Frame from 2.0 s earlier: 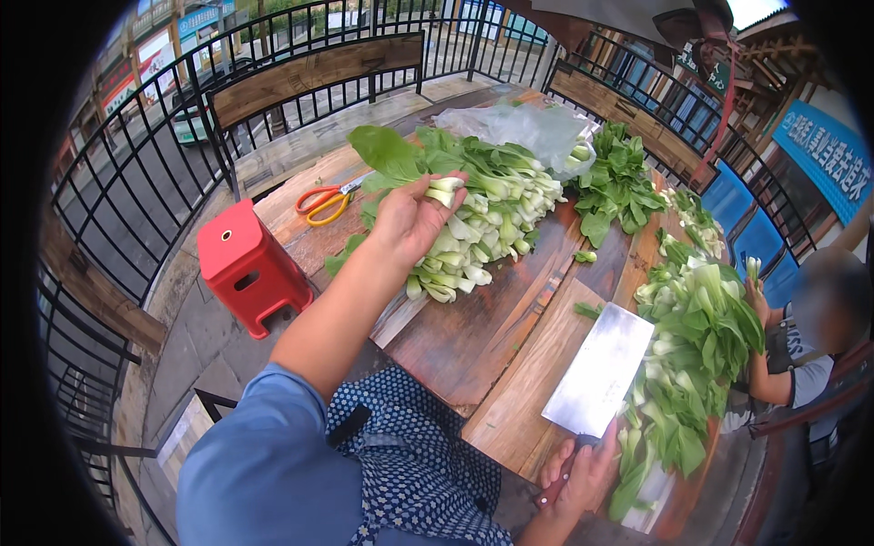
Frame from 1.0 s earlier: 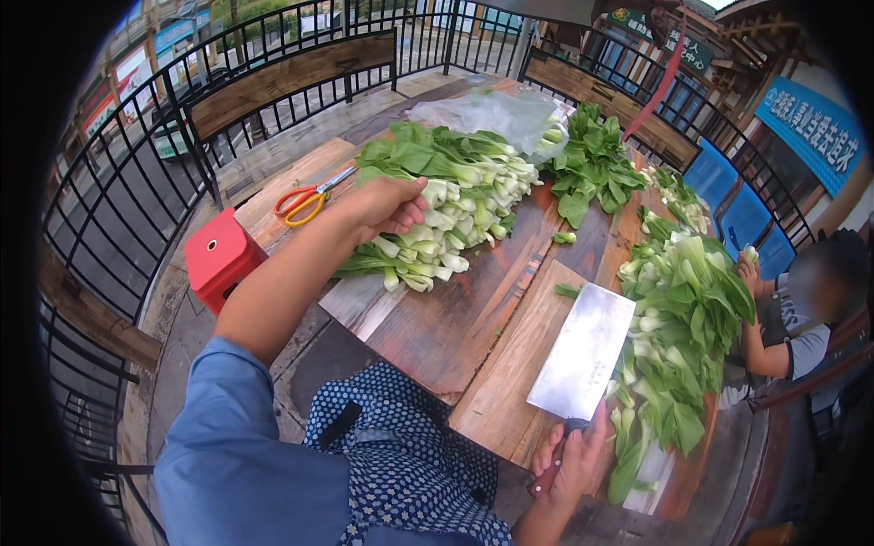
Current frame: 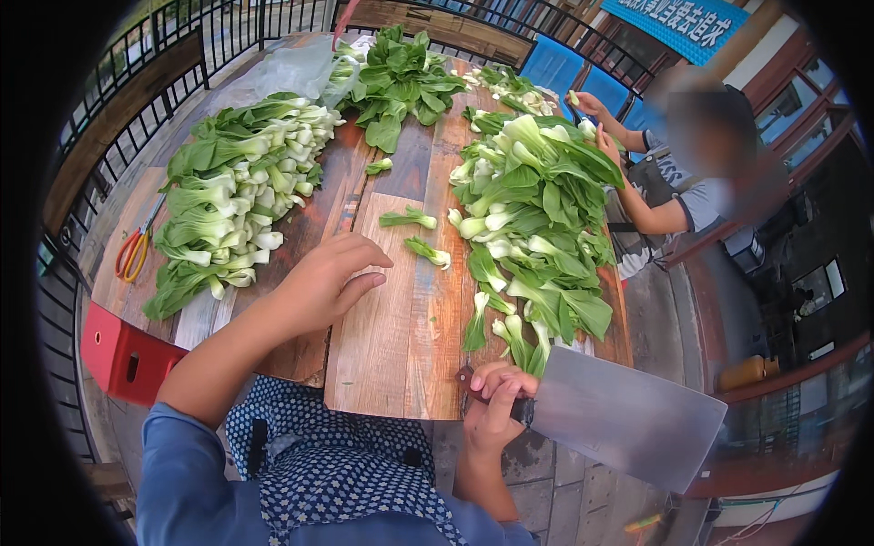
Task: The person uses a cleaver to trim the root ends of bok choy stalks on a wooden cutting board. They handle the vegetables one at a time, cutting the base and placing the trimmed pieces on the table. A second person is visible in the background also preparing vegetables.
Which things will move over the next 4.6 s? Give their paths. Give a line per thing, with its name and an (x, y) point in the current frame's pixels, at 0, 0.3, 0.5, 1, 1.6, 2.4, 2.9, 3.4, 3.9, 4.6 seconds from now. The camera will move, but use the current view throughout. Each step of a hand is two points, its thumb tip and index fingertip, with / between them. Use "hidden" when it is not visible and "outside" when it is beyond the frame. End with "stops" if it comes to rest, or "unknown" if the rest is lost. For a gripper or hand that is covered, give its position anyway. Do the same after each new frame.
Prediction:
steel cleaver: (621, 416) (615, 416) (613, 414) (610, 415) (623, 388) (411, 366) (404, 364) (400, 355) (433, 389) (459, 401)
left hand: (376, 281)/(381, 268) (439, 269)/(447, 253) (459, 241)/(462, 221) (484, 208)/(471, 197) (362, 344)/(369, 334) (357, 365)/(368, 346) stops
right hand: (512, 383)/(506, 380) (511, 383)/(505, 378) (502, 380)/(500, 375) (497, 376)/(499, 375) (505, 384)/(508, 366) (497, 460)/(468, 410) (498, 450)/(451, 401) (501, 452)/(457, 397) (535, 483)/(490, 432) (553, 492)/(516, 445)

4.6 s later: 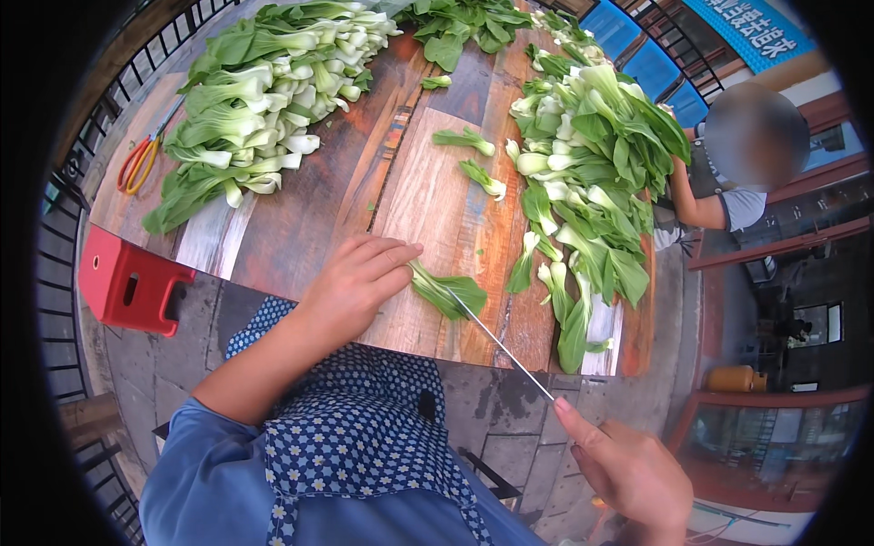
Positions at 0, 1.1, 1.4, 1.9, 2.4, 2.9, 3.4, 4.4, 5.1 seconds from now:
steel cleaver: (503, 348) (537, 230) (525, 222) (510, 223) (510, 224) (696, 333) (679, 391) (632, 282) (495, 303)
small bok choy stalk: (445, 291) (447, 290) (428, 240) hidden hidden hidden hidden hidden hidden
broad-leaved bok choy stalk: (575, 329) (575, 329) (575, 329) (575, 329) (575, 329) (575, 329) (575, 329) (453, 319) (451, 317)
left hand: (394, 289)/(403, 273) (405, 286)/(410, 277) (382, 269)/(386, 255) (217, 83)/(237, 87) (229, 83)/(251, 94) (384, 189)/(390, 190) (533, 287)/(556, 276) (412, 296)/(442, 280) (399, 292)/(423, 270)
right hand: (581, 459)/(561, 405) (532, 331)/(562, 290) (518, 319)/(548, 282) (506, 324)/(534, 283) (499, 326)/(526, 285) (586, 357)/(589, 343) (593, 379)/(578, 384) (557, 382)/(576, 380) (551, 424)/(556, 365)

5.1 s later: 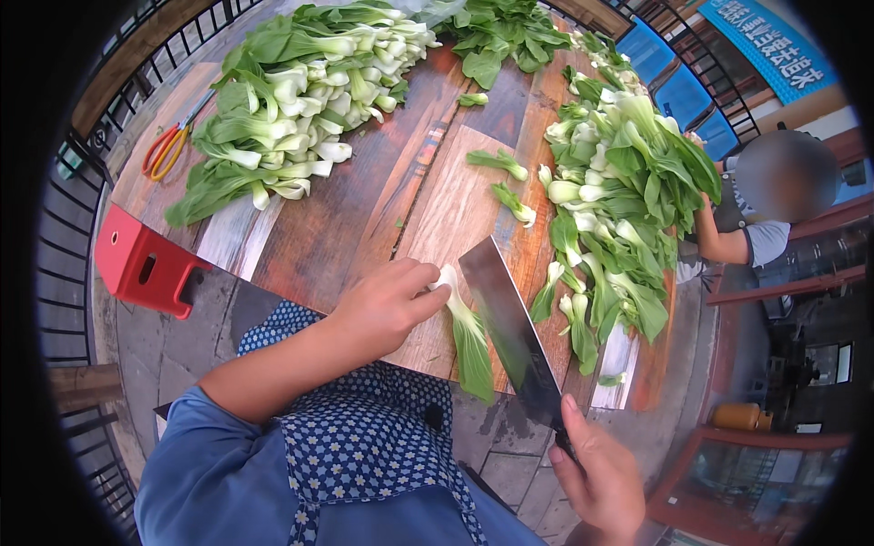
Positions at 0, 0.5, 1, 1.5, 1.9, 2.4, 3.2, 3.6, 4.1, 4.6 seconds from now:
steel cleaver: (513, 332) (555, 326) (533, 321) (486, 329) (475, 325) (470, 319) (499, 371) (523, 407) (554, 438) (605, 297)
broad-leaved bok choy stalk: (468, 341) (485, 322) (476, 333) (480, 337) (482, 337) (481, 338) (484, 342) (481, 341) (483, 342) (492, 331)
left hand: (418, 310)/(444, 291) (429, 286)/(445, 275) (421, 314)/(436, 293) (420, 314)/(436, 294) (420, 313)/(433, 292) (418, 314)/(433, 294) (416, 315)/(436, 293) (416, 311)/(433, 293) (415, 308)/(430, 293) (440, 295)/(456, 283)
right hand: (556, 455)/(568, 399) (582, 448)/(609, 395) (566, 444)/(588, 394) (539, 443)/(540, 388) (534, 437)/(530, 381) (539, 443)/(522, 376) (564, 492)/(550, 437) (576, 517)/(568, 468) (588, 532)/(593, 488) (582, 397)/(620, 360)

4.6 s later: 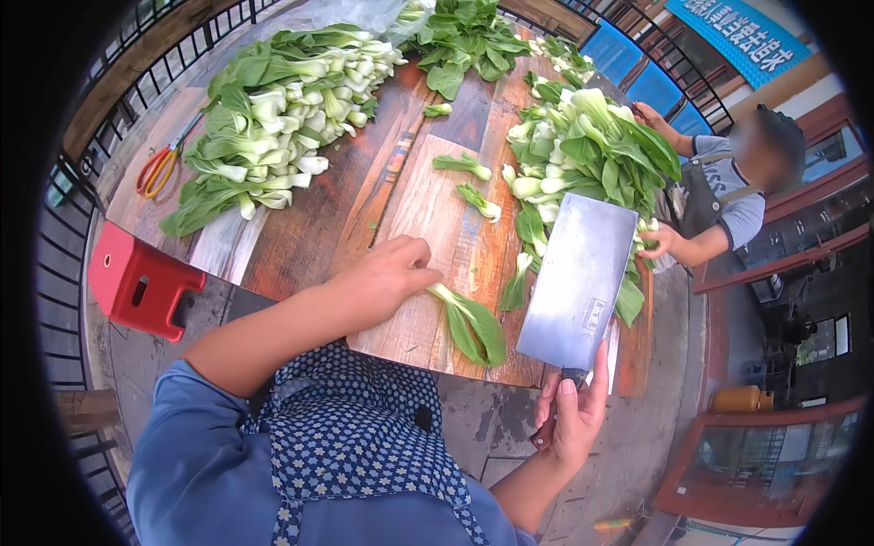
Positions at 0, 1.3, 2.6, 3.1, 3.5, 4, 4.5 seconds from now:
steel cleaver: (578, 285) (657, 320) (641, 335) (585, 290) (466, 305) (441, 304) (436, 301)
bok choy stalk with wide white base: (575, 288) (575, 288) (449, 231) (436, 303) (423, 301) (438, 306) (441, 302)
left hand: (419, 293)/(433, 281) (396, 204)/(409, 207) (441, 249)/(446, 234) (405, 278)/(423, 259) (371, 305)/(391, 287) stops
right hand: (564, 384)/(600, 347) (592, 381)/(615, 363) (564, 398)/(578, 388) (550, 398)/(581, 366) (538, 411)/(529, 346) (531, 407)/(503, 345) (535, 399)/(496, 338)

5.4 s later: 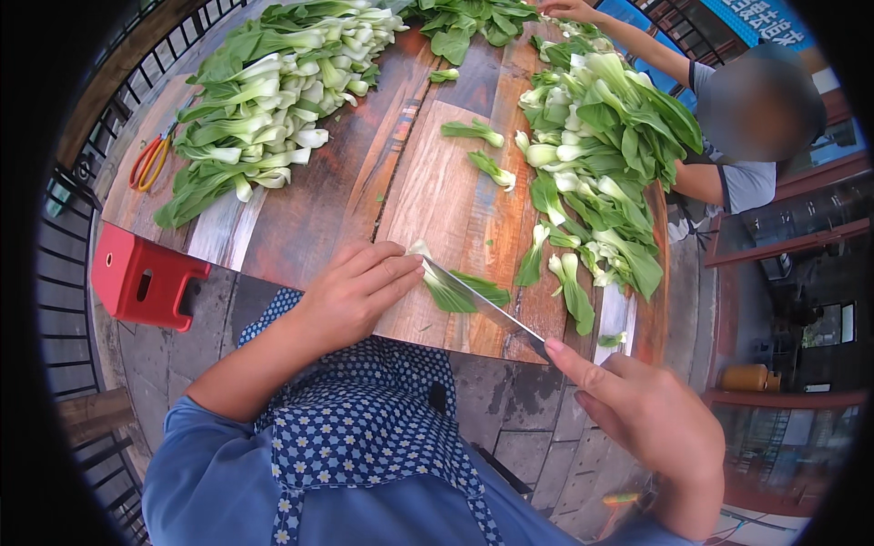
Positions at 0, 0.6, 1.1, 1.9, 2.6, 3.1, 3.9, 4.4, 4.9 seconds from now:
steel cleaver: (489, 307) (523, 337) (578, 305) (552, 240) (548, 239) (707, 348) (681, 361) (636, 259) (474, 301)
short bok choy stalk with oval leaf: (575, 293) (575, 293) (575, 293) (575, 293) (575, 293) (575, 293) (585, 293) (437, 303) (438, 301)
left hand: (394, 292)/(417, 269) (392, 291)/(420, 266) (400, 284)/(414, 273) (414, 277)/(427, 263) (354, 161)/(372, 158) (480, 273)/(501, 253) (559, 272)/(577, 265) (398, 284)/(419, 270) (400, 290)/(411, 272)
right hand: (591, 412)/(556, 344) (619, 432)/(585, 373) (600, 409)/(622, 355) (550, 327)/(585, 289) (542, 332)/(579, 294) (623, 376)/(637, 364) (615, 378)/(623, 375) (590, 383)/(639, 343) (539, 419)/(530, 354)

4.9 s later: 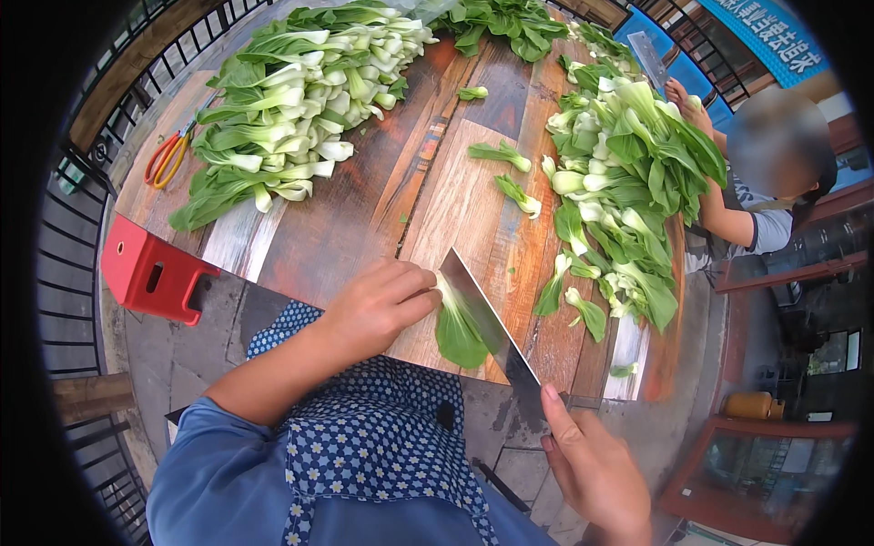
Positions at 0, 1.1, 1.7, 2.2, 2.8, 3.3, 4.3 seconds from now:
steel cleaver: (494, 332) (476, 324) (474, 324) (474, 323) (482, 323) stops
short bok choy stalk with oval leaf: (457, 328) (467, 324) (471, 323) (474, 327) stops
right hand: (549, 449)/(546, 389) (548, 451)/(525, 385) (558, 455)/(520, 378) (560, 454)/(524, 378) (566, 448)/(528, 373) (569, 452)/(531, 378) (568, 450)/(541, 378)

